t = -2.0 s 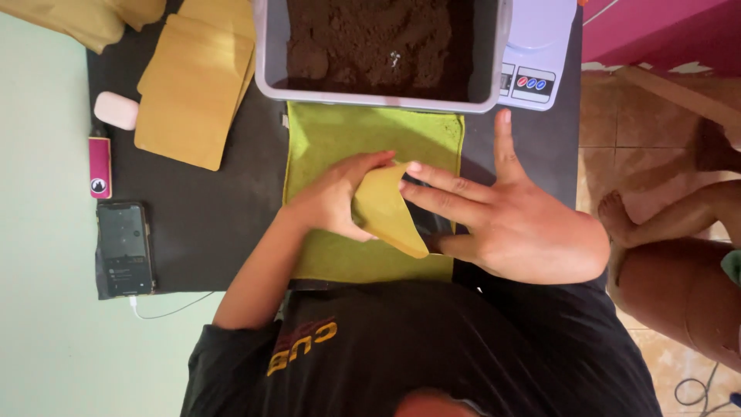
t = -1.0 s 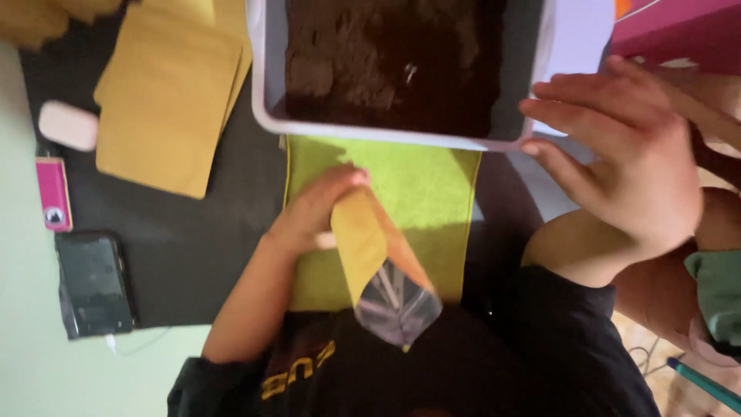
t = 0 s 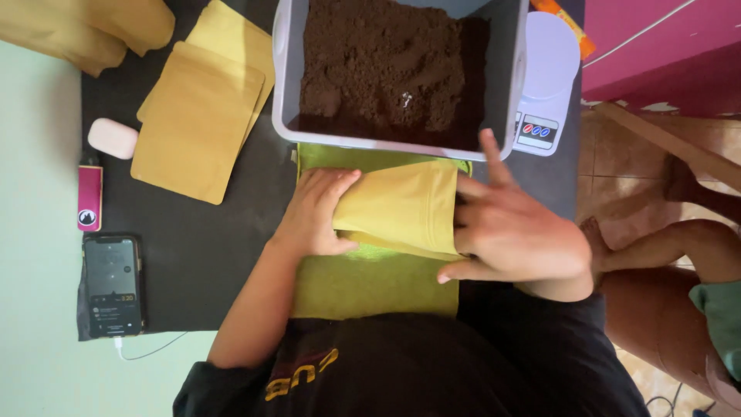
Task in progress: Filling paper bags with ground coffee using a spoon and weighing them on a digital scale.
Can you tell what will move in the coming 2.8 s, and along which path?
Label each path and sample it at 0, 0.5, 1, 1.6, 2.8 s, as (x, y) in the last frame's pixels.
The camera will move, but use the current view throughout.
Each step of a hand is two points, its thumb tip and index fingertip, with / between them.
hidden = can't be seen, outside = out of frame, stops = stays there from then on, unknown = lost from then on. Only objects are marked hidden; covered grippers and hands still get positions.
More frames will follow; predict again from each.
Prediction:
open foil-lined kraft paper bag: (399, 208) (392, 200) (373, 200) (347, 186) (279, 179)
white plastic spoon: (421, 252) (447, 224) (479, 211) (515, 35) (391, 74)
left hand: (355, 237)/(357, 174) (351, 237)/(351, 170) (351, 237)/(342, 170) (342, 229)/(315, 162) (320, 216)/(263, 159)
right hand: (431, 275)/(466, 243) (471, 253)/(467, 238) (540, 207)/(547, 202) (576, 45)/(585, 47) (401, 71)/(391, 69)

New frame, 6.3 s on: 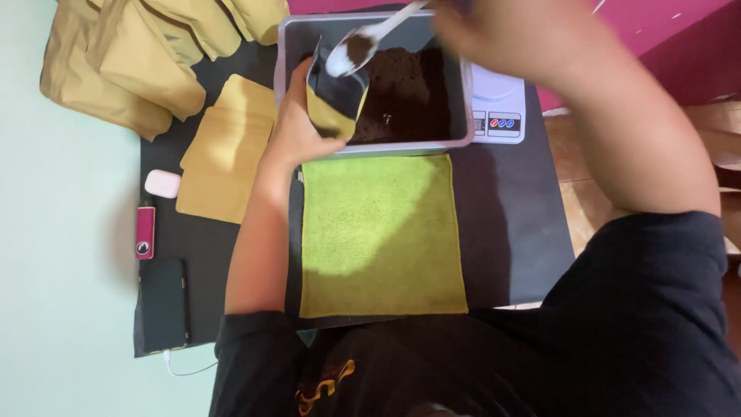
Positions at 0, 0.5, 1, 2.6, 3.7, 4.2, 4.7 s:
open foil-lined kraft paper bag: (335, 95) (332, 91) (328, 89) (348, 133) (428, 201) (430, 199) (399, 206)
white plastic spoon: hidden (336, 65) (325, 50) hidden hidden hidden hidden
left hand: (348, 131)/(319, 55) (355, 126)/(314, 55) (351, 124)/(314, 53) (379, 190)/(389, 127) (429, 247)/(405, 182) (419, 233)/(399, 179) (419, 230)/(380, 186)

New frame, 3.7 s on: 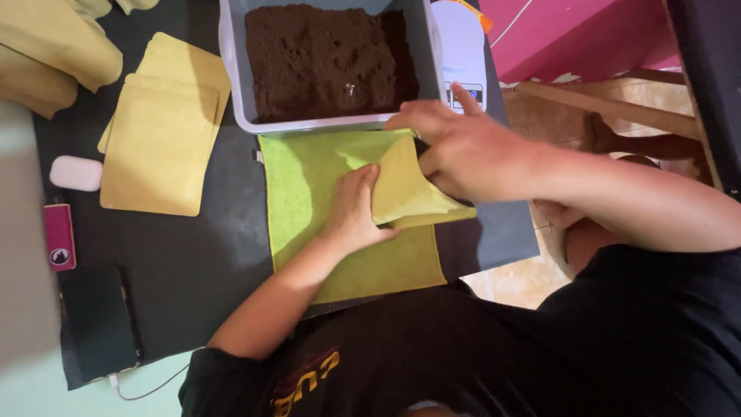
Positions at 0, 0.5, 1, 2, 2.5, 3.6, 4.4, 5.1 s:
open foil-lined kraft paper bag: (411, 185) (413, 183) (390, 194) (380, 176) (381, 169) (363, 200) (355, 154) (346, 155)
white plastic spoon: hidden hidden hidden hidden hidden hidden (416, 140) (456, 13)
left hand: (408, 232)/(380, 167) (395, 218)/(379, 164) (401, 215)/(360, 173) (344, 195)/(344, 167) (352, 189)/(353, 161) (367, 202)/(326, 171) (371, 189)/(306, 146) (363, 188)/(297, 146)
right hand: (438, 181)/(449, 188) (445, 180)/(444, 179) (414, 195)/(423, 188) (425, 164)/(433, 162) (424, 155)/(420, 157) (392, 174)/(391, 192) (437, 142)/(440, 136) outside

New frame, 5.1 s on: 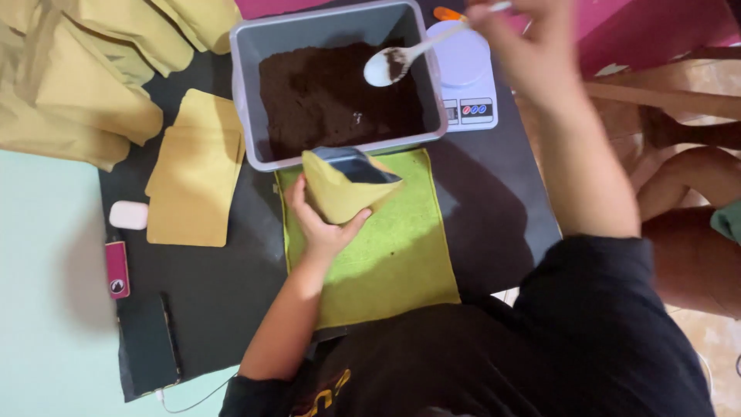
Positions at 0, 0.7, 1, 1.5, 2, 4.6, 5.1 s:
open foil-lined kraft paper bag: (347, 183) (313, 175) (239, 102) (284, 69) (311, 72) (302, 68) (308, 71)
white plastic spoon: (428, 44) (405, 56) (379, 76) (347, 71) (360, 117) (309, 4) (331, 20)
left hand: (367, 212)/(300, 179) (348, 210)/(274, 177) (282, 142)/(193, 101) (312, 104)/(251, 63) (325, 115)/(275, 69) (316, 120)/(268, 54) (323, 118)/(269, 53)
right hand: (466, 9)/(470, 17) (430, 38)/(438, 54) (402, 57)/(394, 58) (373, 65)/(356, 66) (369, 105)/(357, 116) (349, 4)/outside (375, 19)/(351, 15)

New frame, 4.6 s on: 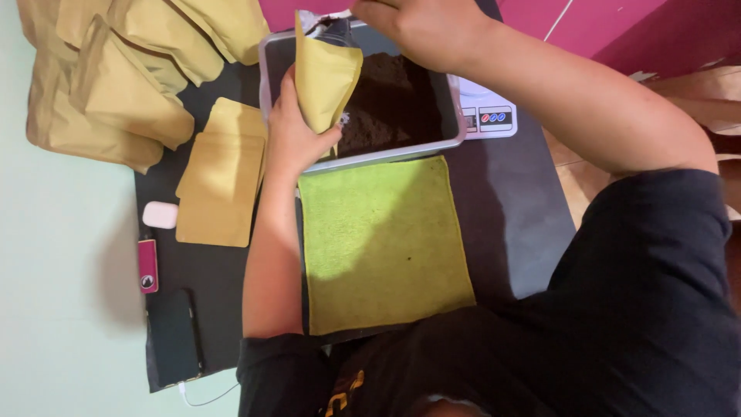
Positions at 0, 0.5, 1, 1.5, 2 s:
open foil-lined kraft paper bag: (325, 76) (331, 80) (322, 97) (350, 151) (377, 214)
white plastic spoon: (333, 17) (354, 32) (372, 76) (386, 108) (386, 106)
left hand: (338, 125)/(294, 64) (344, 124)/(295, 63) (342, 129)/(283, 69) (357, 150)/(324, 106) (399, 242)/(357, 188)
right hand: (371, 17)/(356, 3) (395, 30)/(372, 27) unknown

